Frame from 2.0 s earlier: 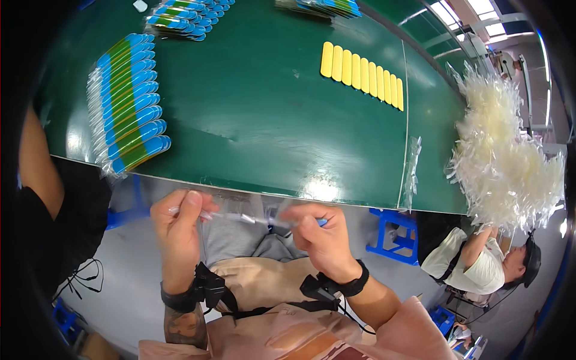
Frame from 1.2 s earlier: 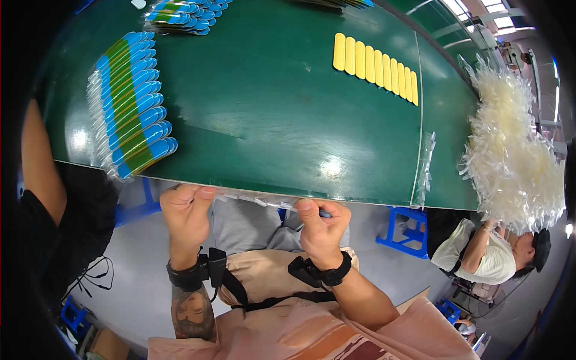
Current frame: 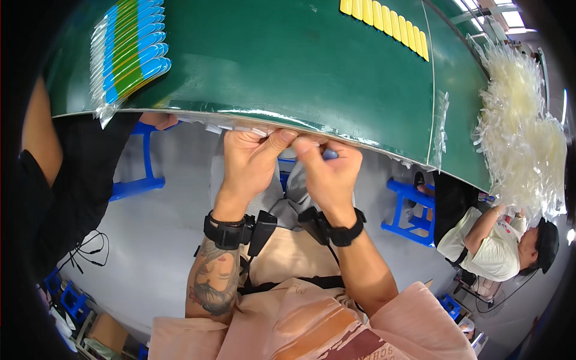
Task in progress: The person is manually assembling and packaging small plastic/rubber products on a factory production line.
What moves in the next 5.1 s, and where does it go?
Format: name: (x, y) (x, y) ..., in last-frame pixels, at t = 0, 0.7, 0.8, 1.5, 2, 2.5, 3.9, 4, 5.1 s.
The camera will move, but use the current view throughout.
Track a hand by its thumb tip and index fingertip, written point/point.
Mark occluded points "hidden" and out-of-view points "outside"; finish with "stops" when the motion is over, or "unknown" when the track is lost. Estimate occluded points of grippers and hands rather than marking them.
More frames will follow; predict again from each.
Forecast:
small blue nail file: (329, 154) (342, 149) (344, 149) (341, 136) (328, 142) (319, 138) (237, 120) (232, 113) (211, 113)
clear plastic wrapper strip: (259, 130) (262, 131) (263, 131) (258, 132) (254, 132) (259, 129) (259, 116) (257, 115) (246, 109)
left hand: (292, 130)/(296, 125) (294, 127)/(297, 124) (295, 128)/(297, 125) (301, 131)/(303, 126) (305, 137)/(306, 130) (305, 137)/(310, 131) (306, 142)/(307, 137) (306, 141)/(307, 136) (305, 147)/(305, 136)
right hand: (293, 145)/(299, 136) (335, 156)/(340, 150) (338, 153)/(345, 147) (339, 150)/(349, 144) (345, 150)/(343, 143) (341, 147)/(338, 144) (257, 128)/(249, 119) (247, 116)/(251, 116) (221, 118)/(224, 116)

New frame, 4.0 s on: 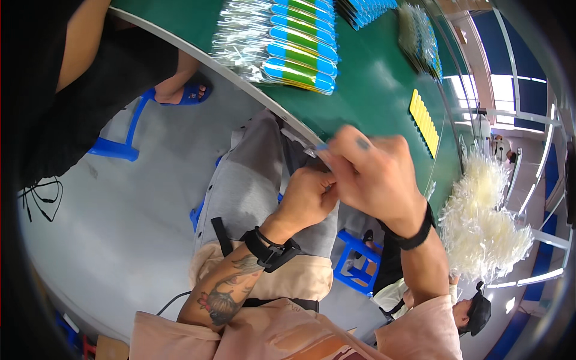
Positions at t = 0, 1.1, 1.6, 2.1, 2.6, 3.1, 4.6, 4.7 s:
small blue nail file: (322, 148) (307, 137) (298, 129) (340, 134) (380, 187) (367, 196) (362, 196) (361, 195)
clear plastic wrapper strip: (308, 148) (303, 141) (305, 144) (307, 146) (298, 174) stops
left hand: (341, 187)/(342, 183) (338, 191)/(341, 182) (339, 188)/(343, 177) (342, 183)/(340, 182) (318, 199)/(318, 187) (330, 180)/(344, 175) (336, 186)/(353, 187) (337, 187)/(354, 187)
right hand: (331, 156)/(345, 160) (312, 146)/(325, 149) (303, 137)/(316, 140) (326, 134)/(342, 135) (374, 197)/(389, 188) (376, 209)/(376, 199) (370, 202)/(369, 189) (370, 202)/(369, 190)

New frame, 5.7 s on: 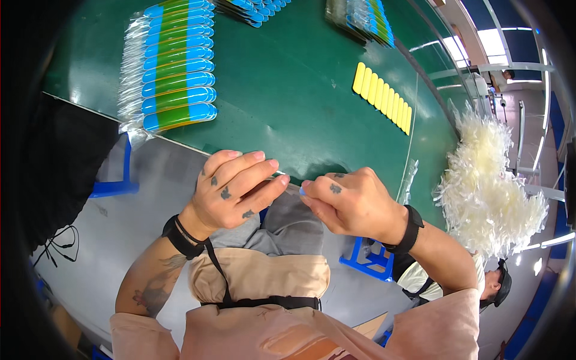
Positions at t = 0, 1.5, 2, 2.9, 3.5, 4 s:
small blue nail file: (302, 192) (422, 202) (421, 203) (421, 202) (453, 226) hidden
left hand: (266, 182)/(282, 182) (252, 212)/(244, 197) (214, 148)/(240, 169) (198, 133)/(224, 161) (142, 149)/(132, 133) (171, 138)/(121, 77)
right hand: (312, 198)/(319, 195) (415, 199)/(420, 192) (416, 200)/(422, 194) (417, 198)/(422, 193) (332, 225)/(331, 208) (206, 131)/(164, 86)

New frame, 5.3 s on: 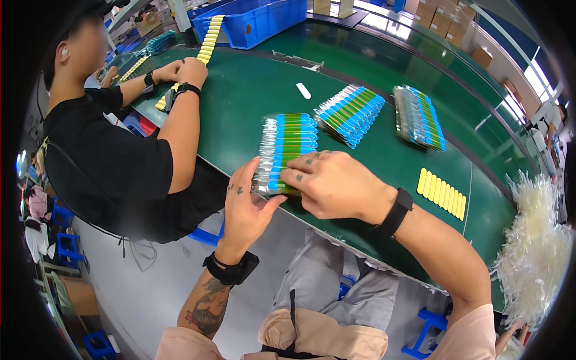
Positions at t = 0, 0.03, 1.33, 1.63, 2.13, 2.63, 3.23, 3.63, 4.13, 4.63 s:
stack of wrapped blue-green nail files: (288, 151) (287, 151) (284, 150) (281, 146) (269, 148) stops
stack of wrapped blue-green nail files: (289, 155) (288, 153) (374, 192) (367, 201) (369, 201) (363, 195) stops
row of yellow-backed blue-green nail files: hidden hidden hidden hidden hidden hidden (362, 193) (361, 193) (410, 129) (434, 217)
clear plastic wrapper sleeve: hidden hidden hidden hidden hidden hidden hidden hidden (410, 95) (442, 174)
left hand: (281, 199)/(258, 159) (279, 198)/(256, 158) (318, 214)/(323, 190) (301, 197)/(303, 176) (310, 212)/(317, 192) (337, 248)/(340, 242) (335, 257)/(342, 249) (351, 258)/(357, 245) (353, 256)/(355, 226) (398, 246)/(411, 230)
right hand: (308, 191)/(290, 175) (308, 188)/(290, 173) (371, 231)/(375, 212) (360, 250)/(360, 229) (371, 243)/(363, 215) (364, 240)/(362, 227) (359, 237)/(353, 226) (358, 228)/(358, 221) (439, 121)/(424, 121) (467, 219)/(454, 198)

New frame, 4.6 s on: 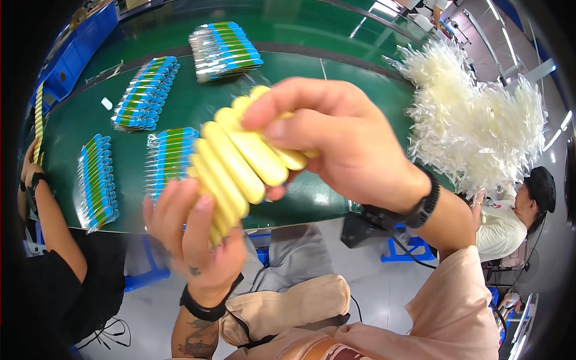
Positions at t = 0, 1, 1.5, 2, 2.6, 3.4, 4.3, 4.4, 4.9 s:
small blue nail file: hidden (398, 173) (361, 176) (313, 180) hidden hidden (359, 173) (367, 171) (367, 171)
row of yellow-backed blue-green nail files: (239, 157) (289, 214) (290, 213) (292, 215) (288, 215) (289, 214) (291, 188) (288, 183) (270, 186)
clear plastic wrapper sleeve: (229, 97) (284, 188) (286, 188) (282, 188) (274, 190) (283, 188) (288, 205) stops
left hand: (230, 210)/(199, 198) (248, 240)/(257, 228) (250, 268)/(245, 264) (254, 248)/(258, 260) (254, 242)/(257, 236) (245, 242)/(255, 227) (243, 184)/(244, 179) (243, 176)/(245, 174) (240, 174)/(239, 177)
right hand: (276, 135)/(245, 118) (344, 213)/(333, 201) (389, 178)/(396, 172) (324, 185)/(325, 179) (306, 193)/(296, 185) (336, 185)/(336, 182) (364, 175)/(361, 157) (343, 184)/(337, 155) (257, 186)/(272, 177)

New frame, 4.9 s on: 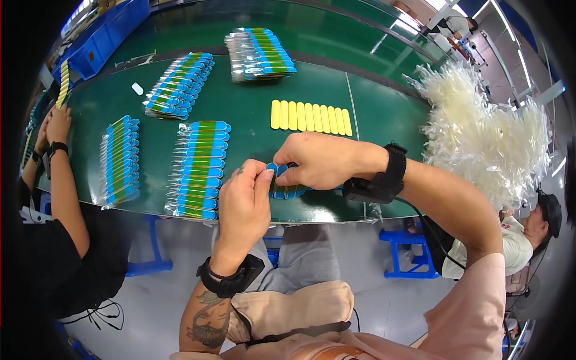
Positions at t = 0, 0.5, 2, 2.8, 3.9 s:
row of yellow-backed blue-green nail files: (293, 184) (304, 178) (303, 181) (305, 181) (316, 283)
left hand: (267, 170)/(265, 173) (265, 170)/(264, 174) (259, 174)/(259, 176) (271, 185)/(274, 171) (262, 294)/(270, 290)
right hand: (282, 182)/(296, 177) (290, 180)/(314, 173) (326, 191)/(332, 178) (335, 200)/(329, 172) (366, 276)/(363, 273)

